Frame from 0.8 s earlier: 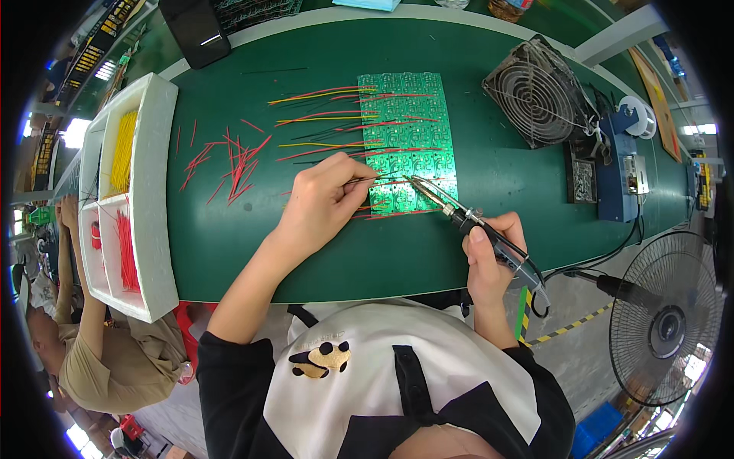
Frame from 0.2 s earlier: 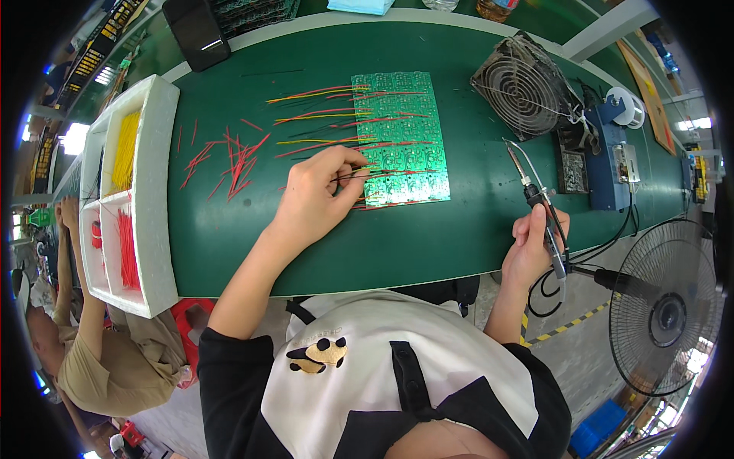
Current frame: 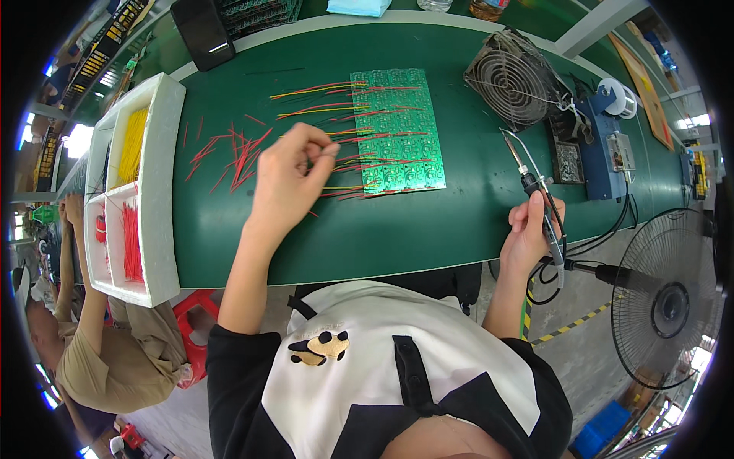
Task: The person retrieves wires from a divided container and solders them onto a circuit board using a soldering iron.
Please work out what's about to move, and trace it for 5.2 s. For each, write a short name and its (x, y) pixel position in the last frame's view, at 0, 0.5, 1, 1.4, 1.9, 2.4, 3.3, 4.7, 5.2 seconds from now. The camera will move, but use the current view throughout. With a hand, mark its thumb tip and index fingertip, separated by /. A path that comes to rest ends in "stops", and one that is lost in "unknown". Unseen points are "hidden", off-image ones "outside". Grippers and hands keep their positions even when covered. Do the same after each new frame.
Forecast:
soldering iron: (534, 190) (532, 187) (490, 216) (464, 229) (457, 229) (453, 229) (516, 215) (538, 194) (540, 192)
short red wire: (313, 213) (374, 193) (387, 188) (387, 188) (386, 189) (385, 188) (383, 190) hidden hidden
left hand: (333, 155)/(325, 150) (357, 199)/(356, 196) (359, 201)/(371, 188) (356, 203)/(367, 188) (354, 206)/(365, 187) (355, 206)/(365, 186) (357, 204)/(368, 188) (144, 127)/(137, 127) (125, 123)/(127, 121)
right hand: (539, 193)/(540, 199) (531, 190)/(534, 195) (498, 219)/(502, 228) (468, 233)/(479, 238) (462, 233)/(473, 238) (456, 236)/(469, 239) (523, 224)/(527, 227) (549, 197)/(542, 209) (551, 197)/(545, 209)

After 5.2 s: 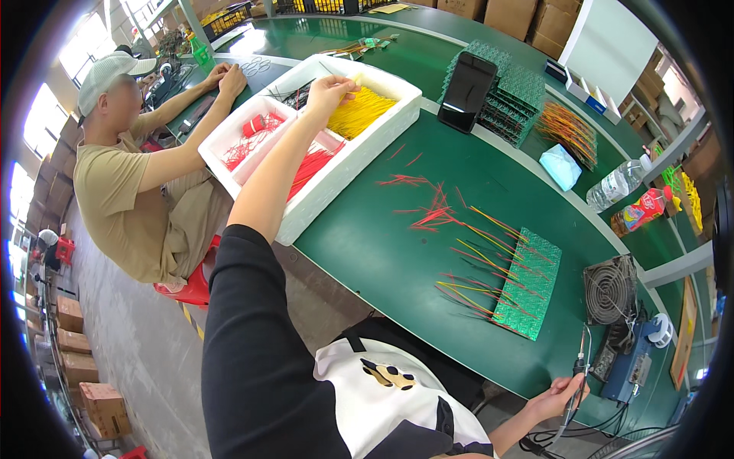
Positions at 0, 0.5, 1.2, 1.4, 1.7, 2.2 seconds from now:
left hand: (352, 85)/(353, 85) (341, 72)/(343, 73) (337, 70)/(341, 71) (348, 80)/(345, 81) (356, 105)/(348, 102) (347, 90)/(341, 89)

